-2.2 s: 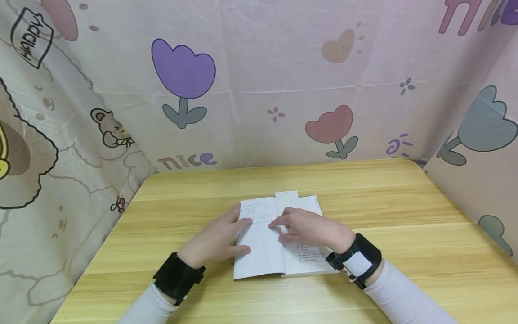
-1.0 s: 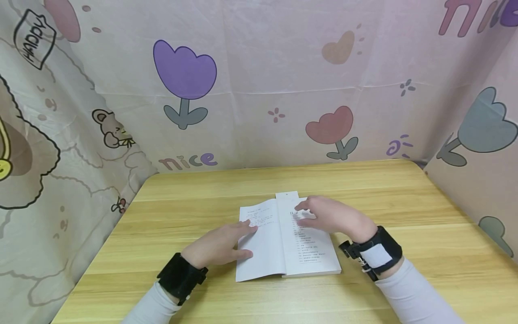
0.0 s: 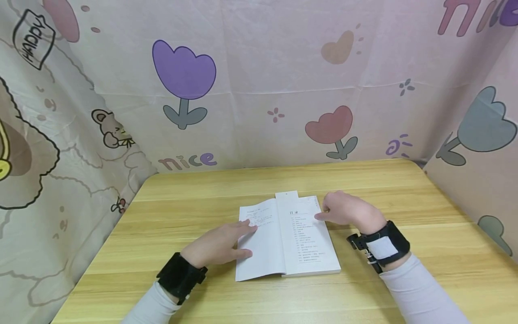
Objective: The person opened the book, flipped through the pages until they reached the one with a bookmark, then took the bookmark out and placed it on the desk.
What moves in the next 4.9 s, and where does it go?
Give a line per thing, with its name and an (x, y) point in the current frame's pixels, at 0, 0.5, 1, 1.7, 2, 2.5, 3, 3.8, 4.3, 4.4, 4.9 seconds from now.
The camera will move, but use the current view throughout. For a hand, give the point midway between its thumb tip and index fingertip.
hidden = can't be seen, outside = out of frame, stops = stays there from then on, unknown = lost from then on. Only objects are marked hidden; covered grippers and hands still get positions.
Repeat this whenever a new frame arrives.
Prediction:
right hand: (320, 220) (320, 221) (319, 222) (319, 222) (318, 219) (317, 216) (317, 216) (304, 210) (298, 217) (298, 218) (294, 220)

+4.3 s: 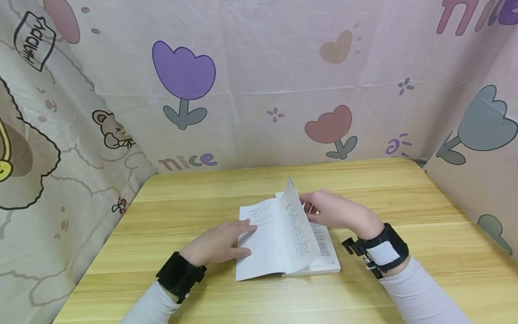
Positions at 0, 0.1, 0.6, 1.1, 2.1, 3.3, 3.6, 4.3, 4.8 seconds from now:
right hand: (298, 216) (298, 217) (294, 220) (289, 223) (280, 228) (274, 233) (273, 233) stops

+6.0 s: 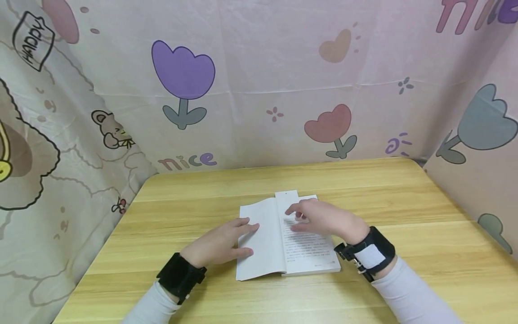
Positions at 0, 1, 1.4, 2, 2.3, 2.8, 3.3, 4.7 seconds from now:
right hand: (284, 224) (317, 223) (319, 223) (314, 220) (315, 217) (316, 217) (317, 216) (310, 204)

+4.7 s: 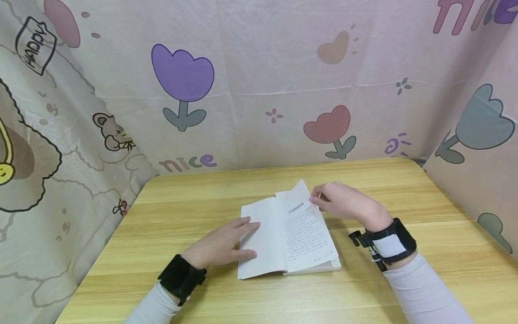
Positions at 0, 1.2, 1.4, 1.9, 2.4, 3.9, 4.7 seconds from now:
right hand: (309, 204) (306, 210) (304, 211) (295, 217) (288, 223) (278, 233) (276, 236)

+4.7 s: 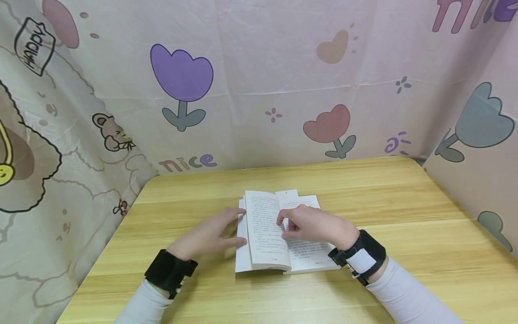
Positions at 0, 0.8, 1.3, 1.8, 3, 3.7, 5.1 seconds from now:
left hand: (240, 227) (239, 219) (245, 230) (251, 237) (252, 243) unknown
right hand: (276, 236) (273, 237) (272, 237) (272, 237) (287, 224) (323, 216) (322, 212)

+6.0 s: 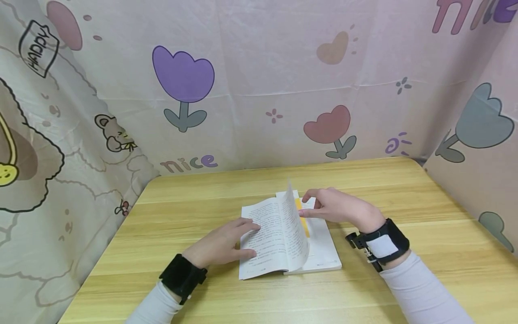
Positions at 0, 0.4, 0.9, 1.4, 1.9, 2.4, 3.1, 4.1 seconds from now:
right hand: (297, 212) (294, 216) (287, 224) (282, 229) (281, 232) (279, 235) (278, 236) (274, 236)

